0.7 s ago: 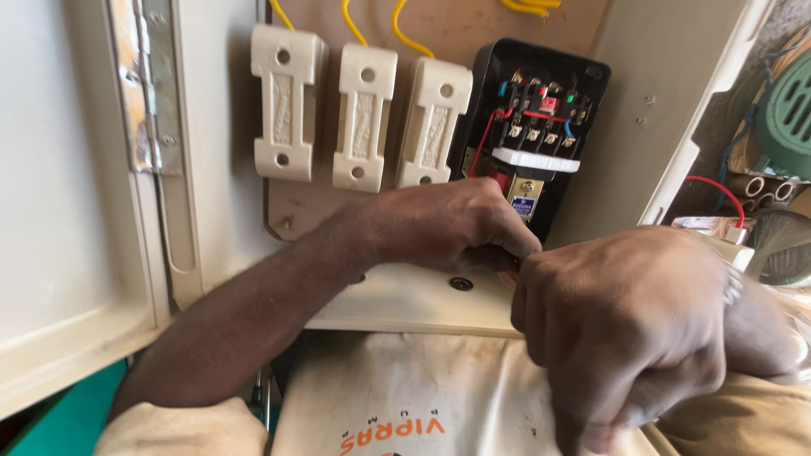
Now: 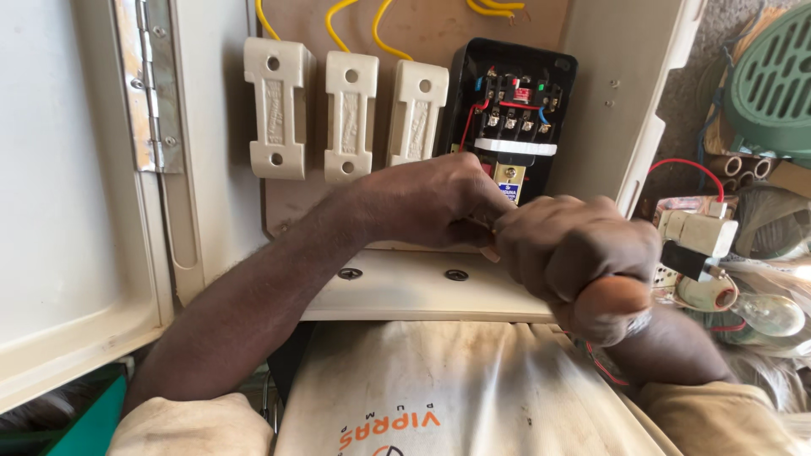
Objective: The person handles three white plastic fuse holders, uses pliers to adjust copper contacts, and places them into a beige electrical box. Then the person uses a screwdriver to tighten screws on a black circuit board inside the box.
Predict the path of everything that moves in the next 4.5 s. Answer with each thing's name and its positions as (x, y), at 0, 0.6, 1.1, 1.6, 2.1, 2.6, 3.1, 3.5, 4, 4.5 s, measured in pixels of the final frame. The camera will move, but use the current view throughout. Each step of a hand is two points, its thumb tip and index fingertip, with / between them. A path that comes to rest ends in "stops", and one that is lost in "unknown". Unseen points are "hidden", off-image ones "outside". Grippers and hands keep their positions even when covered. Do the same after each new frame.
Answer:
screwdriver with green handle and yellow shaft: hidden (571, 298) (601, 289) outside (768, 127) (788, 127) (724, 110) hidden hidden hidden
left hand: (495, 252)/(509, 245) (482, 255)/(491, 251) (496, 239)/(517, 234) (706, 117)/(742, 104) (652, 104)/(668, 94) (647, 98)/(652, 94) (653, 96)/(670, 81) (633, 83)/(642, 80) (631, 85)/(641, 88) (628, 82)/(637, 84)
right hand: (646, 313)/(572, 297) (585, 353)/(579, 319) (646, 342)/(573, 300) outside outside/(749, 116) outside/(745, 125) outside/(785, 84) outside/(770, 65) outside/(739, 101) outside/(741, 84)

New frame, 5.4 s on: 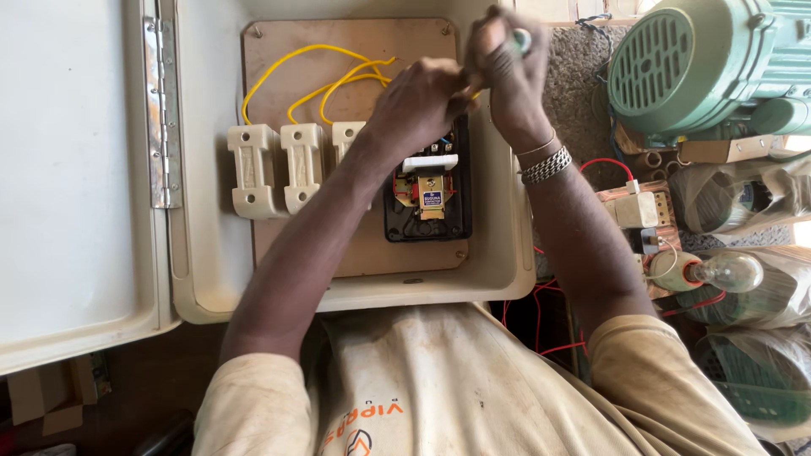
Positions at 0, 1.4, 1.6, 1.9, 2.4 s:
screwdriver with green handle and yellow shaft: (488, 76) (686, 262) (631, 204) (574, 145) (534, 133)
left hand: (475, 105)/(470, 94) (565, 231)/(591, 208) (480, 180)/(487, 144) (370, 146)/(367, 113) (364, 122)/(365, 102)
right hand: (496, 35)/(486, 45) outside unknown

